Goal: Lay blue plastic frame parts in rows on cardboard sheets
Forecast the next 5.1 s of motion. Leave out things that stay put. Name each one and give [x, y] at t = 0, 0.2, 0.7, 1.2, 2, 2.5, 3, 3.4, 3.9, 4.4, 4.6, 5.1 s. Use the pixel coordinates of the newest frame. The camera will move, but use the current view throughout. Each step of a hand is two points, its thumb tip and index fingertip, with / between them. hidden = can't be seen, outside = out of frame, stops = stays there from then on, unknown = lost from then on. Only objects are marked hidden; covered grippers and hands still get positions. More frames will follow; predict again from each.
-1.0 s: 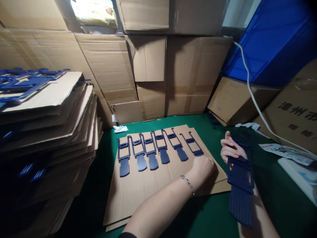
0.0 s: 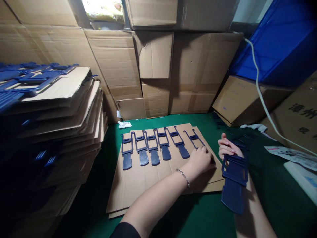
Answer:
blue plastic frame part: [199, 145] [198, 145] [191, 140] [188, 140] stops
blue plastic frame part: [234, 173] [233, 173] [231, 174] [213, 163] [136, 198] [124, 196] [127, 193] [125, 197] [120, 200] [118, 194] stops
blue plastic frame part: [235, 163] [234, 163] [233, 163] [223, 157] [206, 162] [204, 162] [204, 164] [204, 164] [203, 165] [186, 173] [178, 177] [144, 190]
left hand: [214, 164]/[208, 157] [214, 164]/[208, 153] [204, 155]/[198, 147] [217, 165]/[211, 159] [136, 204]/[137, 210] [121, 196]/[112, 185] [125, 198]/[117, 185] [140, 173]/[133, 160] [134, 172]/[131, 160] [177, 204]/[169, 179] [178, 200]/[175, 185] [142, 205]/[145, 202]
right hand: [222, 140]/[224, 136] [221, 140]/[224, 136] [219, 140]/[220, 136] [214, 140]/[214, 136] [196, 143]/[193, 140] [192, 145]/[192, 143] [192, 147]/[191, 143] stops

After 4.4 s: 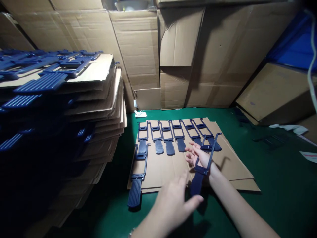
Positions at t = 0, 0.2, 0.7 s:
blue plastic frame part: [203, 165] [194, 168] [160, 174]
left hand: [195, 191]/[185, 168] [195, 188]/[191, 174] [160, 186]/[160, 185]

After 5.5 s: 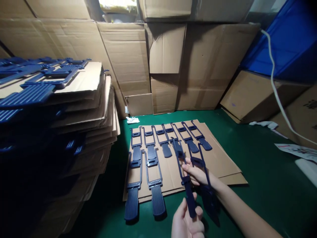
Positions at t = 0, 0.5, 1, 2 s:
blue plastic frame part: [185, 177] [169, 178] stops
blue plastic frame part: [205, 184] [190, 189] [198, 185] [202, 184]
right hand: [181, 165]/[179, 167] [172, 168]/[171, 161] [185, 159]/[186, 154] [209, 175]/[189, 158]

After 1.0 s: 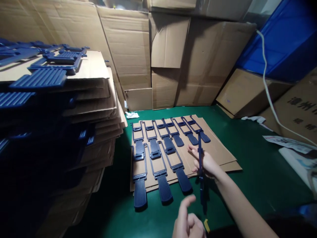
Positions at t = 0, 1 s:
blue plastic frame part: [201, 172] [207, 169]
left hand: [203, 218]/[197, 197] [211, 196]/[225, 212]
right hand: [189, 149]/[188, 146] [216, 159]/[193, 148]

